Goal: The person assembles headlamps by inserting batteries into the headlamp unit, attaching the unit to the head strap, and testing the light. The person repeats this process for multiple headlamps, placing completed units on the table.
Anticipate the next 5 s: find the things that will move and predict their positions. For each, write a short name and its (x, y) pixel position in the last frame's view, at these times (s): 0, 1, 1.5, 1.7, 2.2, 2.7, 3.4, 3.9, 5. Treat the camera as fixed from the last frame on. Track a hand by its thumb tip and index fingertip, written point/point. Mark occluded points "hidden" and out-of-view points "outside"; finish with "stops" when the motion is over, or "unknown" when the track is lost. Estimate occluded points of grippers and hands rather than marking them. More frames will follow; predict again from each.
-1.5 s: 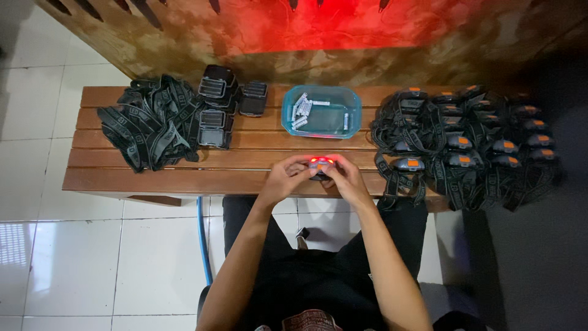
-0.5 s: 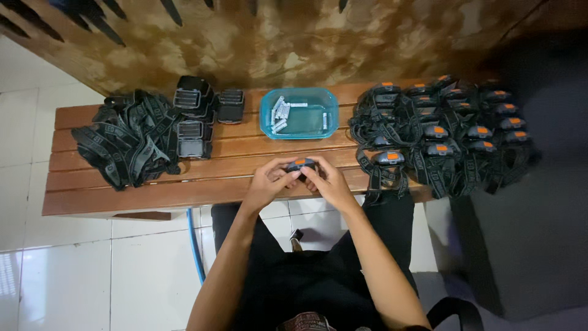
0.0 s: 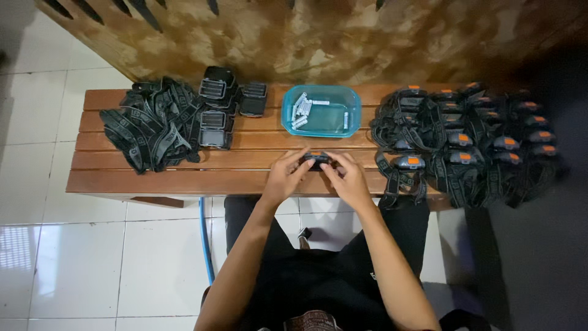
black elastic head strap: hidden hidden hidden hidden (156, 126) (268, 198) (312, 204) (318, 212) (314, 184)
left hand: (310, 162)/(309, 145) (308, 159)/(309, 153) (290, 157)/(288, 145) (197, 141)/(195, 138) (149, 113)/(151, 116) (257, 172)/(262, 172) (281, 215)/(274, 205) (300, 200)/(303, 189) (308, 165)/(293, 147)
right hand: (325, 164)/(325, 152) (319, 178)/(324, 151) (321, 173)/(328, 151) (322, 174)/(330, 152) (326, 173)/(329, 156) (315, 184)/(322, 158) (340, 215)/(342, 186) (335, 201)/(329, 199) (321, 172)/(329, 153)

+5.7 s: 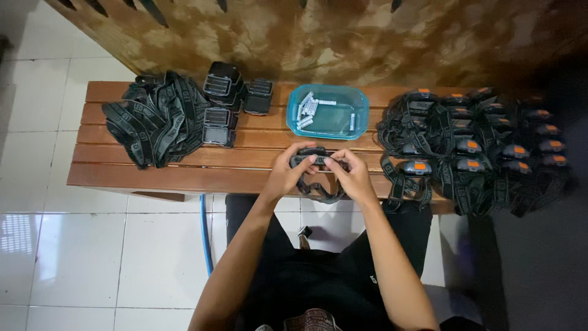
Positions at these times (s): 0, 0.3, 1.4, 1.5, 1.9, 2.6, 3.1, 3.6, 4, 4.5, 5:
gray headlamp unit with orange button: (312, 154) (310, 154) (310, 156) (311, 156) (324, 161) (341, 164) (338, 165) (336, 169) (334, 171) (350, 165) (359, 168)
left hand: (313, 157)/(313, 140) (314, 160)/(311, 142) (308, 152)/(309, 148) (309, 155)/(308, 145) (316, 156)/(321, 147) (326, 170)/(325, 163) (319, 163)/(320, 163) (317, 160)/(319, 162) (313, 156)/(315, 157) (309, 169)/(313, 160) (300, 197)/(298, 178)
right hand: (327, 162)/(327, 160) (327, 164)/(328, 169) (328, 159)/(329, 159) (328, 161)/(329, 161) (337, 153)/(330, 144) (339, 162)/(336, 149) (331, 171)/(331, 151) (331, 173)/(326, 161) (329, 165)/(323, 159) (337, 166)/(342, 147) (341, 167)/(348, 151)

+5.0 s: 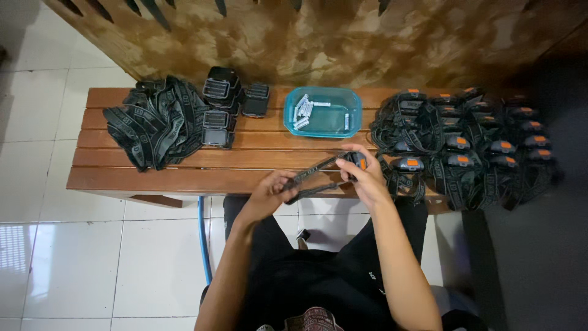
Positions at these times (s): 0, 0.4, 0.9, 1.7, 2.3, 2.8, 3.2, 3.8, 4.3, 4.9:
gray headlamp unit with orange button: (355, 164) (356, 166) (353, 158) (346, 153) (332, 190) (335, 191) (330, 190) (334, 188) (336, 192) (338, 191)
black elastic head strap: (312, 179) (311, 173) (313, 167) (319, 165) (319, 182) (337, 182) (331, 181) (317, 170) (325, 173) (324, 177)
left hand: (298, 193)/(296, 175) (290, 174)/(283, 157) (284, 164)/(276, 155) (313, 180)/(314, 177) (315, 190)/(315, 173) (330, 188)/(333, 176) (340, 173)/(331, 187) (291, 149)/(294, 163) (336, 187)/(322, 172) (334, 176)/(332, 153)
right hand: (337, 163)/(343, 147) (337, 170)/(343, 154) (334, 159)/(347, 142) (346, 176)/(344, 173) (345, 196)/(342, 173) (338, 197)/(336, 173) (338, 192)/(337, 168) (341, 183)/(342, 159) stops

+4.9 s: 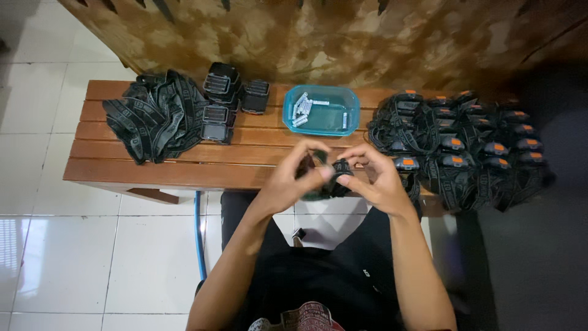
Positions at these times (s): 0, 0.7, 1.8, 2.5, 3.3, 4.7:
gray headlamp unit with orange button: (335, 188) (338, 185) (334, 179) (359, 184) (362, 188) (328, 208)
black elastic head strap: (322, 173) (320, 163) (316, 192) (315, 192) (323, 206) (310, 213)
left hand: (332, 172)/(331, 149) (319, 168)/(314, 156) (303, 177)/(301, 176) (293, 183)/(298, 183) (310, 192)/(314, 188) (327, 218)/(331, 186)
right hand: (335, 178)/(338, 155) (331, 185)/(336, 165) (327, 212)/(341, 188) (335, 188)/(346, 159) (334, 197)/(345, 173) (340, 223)/(346, 224)

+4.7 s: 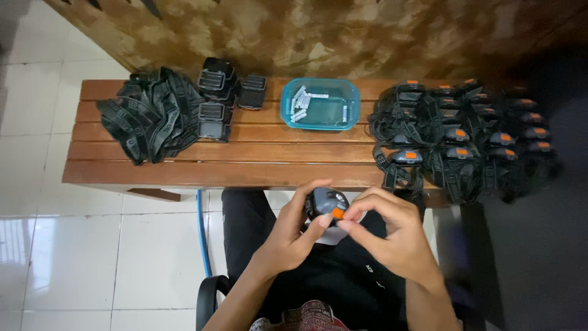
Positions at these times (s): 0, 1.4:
gray headlamp unit with orange button: (328, 206) (338, 219)
black elastic head strap: (310, 211) (329, 236)
left hand: (327, 216)/(331, 183) (335, 216)/(348, 198)
right hand: (340, 221)/(346, 222) (352, 226)/(359, 227)

